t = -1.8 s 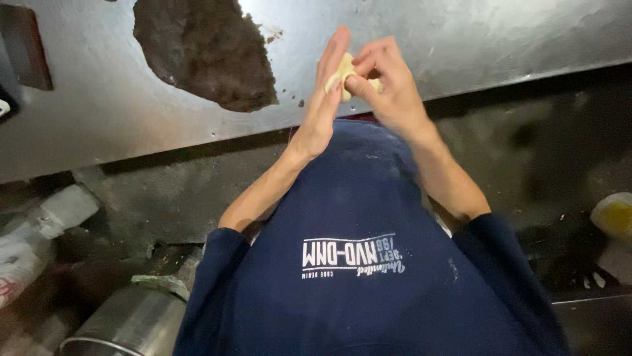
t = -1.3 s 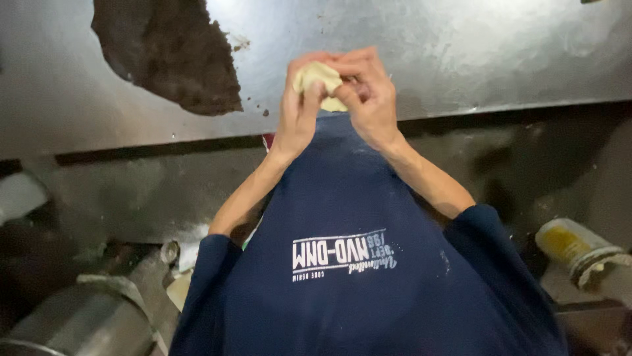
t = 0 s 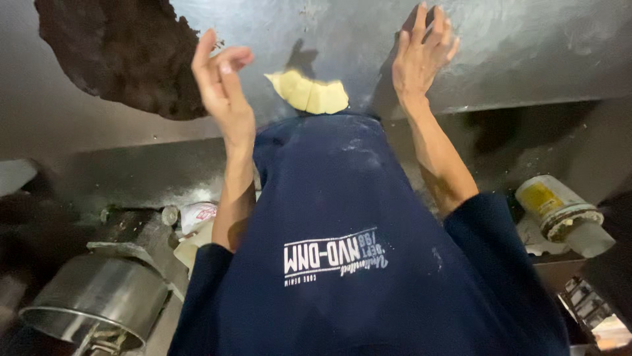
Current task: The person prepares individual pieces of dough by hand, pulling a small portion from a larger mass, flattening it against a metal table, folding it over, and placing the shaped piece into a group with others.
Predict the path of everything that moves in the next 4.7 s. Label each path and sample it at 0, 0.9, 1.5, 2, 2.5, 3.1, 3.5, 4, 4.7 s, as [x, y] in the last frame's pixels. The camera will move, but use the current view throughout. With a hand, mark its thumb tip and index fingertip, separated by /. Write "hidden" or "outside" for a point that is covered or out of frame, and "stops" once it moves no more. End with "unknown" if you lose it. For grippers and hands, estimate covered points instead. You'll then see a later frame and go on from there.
pale dough piece: hidden [369, 77] outside hidden hidden hidden hidden hidden hidden
segmented pale dough strip: [310, 94] [310, 94] [310, 94] [322, 90] [324, 85] [306, 123] stops
pale dough piece: hidden hidden hidden hidden [288, 78] [136, 138] [132, 105] [160, 86] [231, 84]
small lump of brown filling: hidden hidden hidden hidden hidden hidden [281, 31] [299, 51] [235, 83]
left hand: [226, 63]/[211, 35] [330, 116]/[330, 70] [306, 110]/[292, 68] [305, 82]/[291, 57] [282, 84]/[282, 73] [130, 137]/[135, 138] [132, 110]/[111, 85] [158, 91]/[161, 65] [214, 77]/[241, 61]
right hand: [407, 37]/[422, 14] [380, 77]/[390, 59] outside [331, 72]/[328, 62] [306, 97]/[307, 81] [248, 30]/[254, 14] [284, 26]/[287, 23] [287, 55]/[291, 40] [235, 85]/[236, 65]

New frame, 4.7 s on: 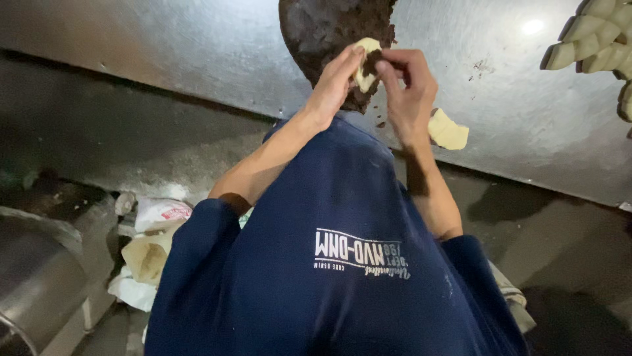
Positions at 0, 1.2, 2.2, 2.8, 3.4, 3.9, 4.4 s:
pale dough piece: [366, 63] [384, 66] [420, 100] [445, 107] [451, 102] [455, 97] [426, 86]
left hand: [359, 51]/[375, 50] [379, 33]/[393, 25] [437, 92]/[422, 91] [421, 88]/[432, 70] [298, 57]/[305, 42] [412, 61]/[420, 54] [414, 92]/[410, 81]
right hand: [377, 65]/[384, 49] [378, 105]/[393, 71] [420, 89]/[426, 85] [462, 98]/[451, 95] [452, 70]/[473, 56] [456, 103]/[469, 98] [442, 102]/[446, 81]

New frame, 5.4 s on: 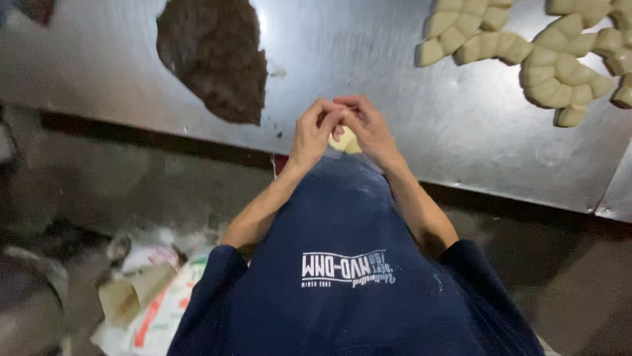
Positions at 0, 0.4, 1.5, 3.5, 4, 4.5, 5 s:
segmented pale dough strip: [346, 140] [346, 140] [340, 120] [389, 103] stops
pale dough piece: hidden hidden [443, 133] [216, 84] [220, 84] [224, 78] [228, 75]
left hand: [339, 112]/[341, 114] [236, 62]/[244, 69] [379, 124]/[381, 104] [219, 78]/[207, 77] [222, 78]/[209, 76] [226, 69]/[223, 74] [224, 70]/[226, 64]
right hand: [343, 115]/[339, 104] [434, 107]/[426, 105] [430, 137]/[442, 121] unknown

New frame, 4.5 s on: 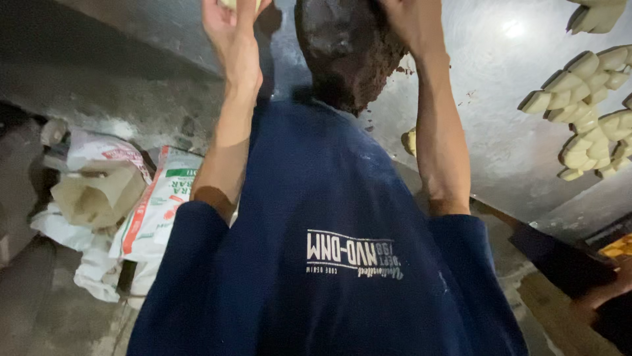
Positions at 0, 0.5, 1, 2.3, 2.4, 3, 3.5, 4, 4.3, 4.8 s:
pale dough piece: [240, 3] [248, 0] [309, 13] [298, 8] [302, 7] [333, 18] [383, 55] [416, 84] [390, 55] [421, 98]
small lump of brown filling: hidden [426, 75] hidden hidden hidden [420, 48] hidden hidden hidden hidden
left hand: outside outside [305, 1]/outside [285, 4]/outside [300, 5]/outside [321, 10]/outside [383, 46]/[397, 35] [414, 109]/[437, 28] [396, 18]/[414, 13] [436, 119]/[460, 58]
right hand: outside [441, 66]/[448, 57] [394, 10]/[406, 4] [375, 23]/outside unknown

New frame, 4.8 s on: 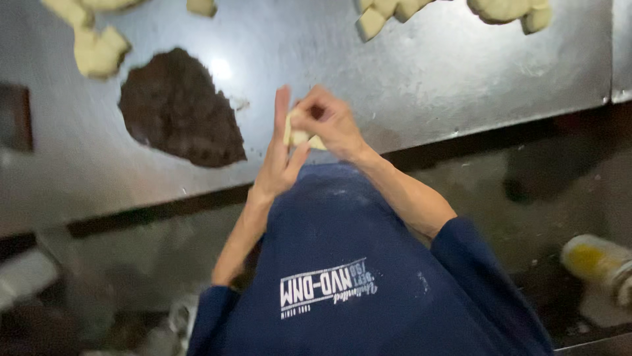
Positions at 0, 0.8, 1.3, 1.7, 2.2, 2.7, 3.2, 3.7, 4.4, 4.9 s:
segmented pale dough strip: [318, 142] [318, 142] [318, 142] [318, 142] [318, 142] [318, 142] [319, 166] [300, 139] [329, 132] [329, 132]
pale dough piece: [296, 129] [355, 144] [360, 141] [363, 139] [367, 136] [364, 99] hidden hidden hidden hidden
pale dough piece: hidden hidden hidden hidden hidden hidden hidden [290, 140] [142, 195] [191, 150]
left hand: [297, 136]/[284, 94] [353, 152]/[350, 116] [244, 140]/[228, 121] [241, 142]/[237, 128] [323, 151]/[322, 125] [309, 159]/[308, 143] [308, 162]/[304, 153] [296, 141]/[297, 132] [134, 191]/[126, 196] [202, 138]/[204, 126]
right hand: [291, 128]/[294, 122] [350, 135]/[340, 134] [379, 117]/[382, 105] [373, 99]/[384, 79] [368, 134]/[377, 126] [384, 103]/[378, 98] [323, 144]/[322, 126] [301, 144]/[304, 123] [360, 95]/[362, 83] [257, 104]/[259, 93]

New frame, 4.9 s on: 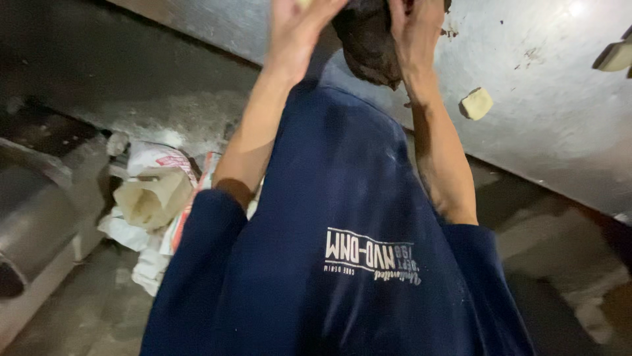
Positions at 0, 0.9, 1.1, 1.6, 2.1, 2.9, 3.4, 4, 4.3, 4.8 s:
pale dough piece: [302, 4] [399, 14] [421, 40] [444, 101] [440, 83] [459, 97] [436, 142] [429, 121] [440, 115] [458, 104]
small lump of brown filling: hidden [438, 45] [425, 39] hidden hidden hidden hidden hidden hidden hidden
left hand: [334, 2]/outside [400, 10]/outside [425, 43]/[442, 30] [437, 129]/[475, 81] [458, 52]/[472, 30] [458, 68]/[467, 68] [485, 145]/[476, 133] [367, 44]/[381, 32] [349, 30]/[364, 18] [431, 66]/[445, 61]
right hand: [392, 0]/outside [432, 64]/[451, 36] [416, 66]/[435, 43] [441, 113]/[462, 78] [430, 117]/[456, 93] [449, 126]/[479, 102] [453, 129]/[431, 112] [449, 102]/[454, 95] [468, 82]/[493, 71] [480, 95]/[492, 92]

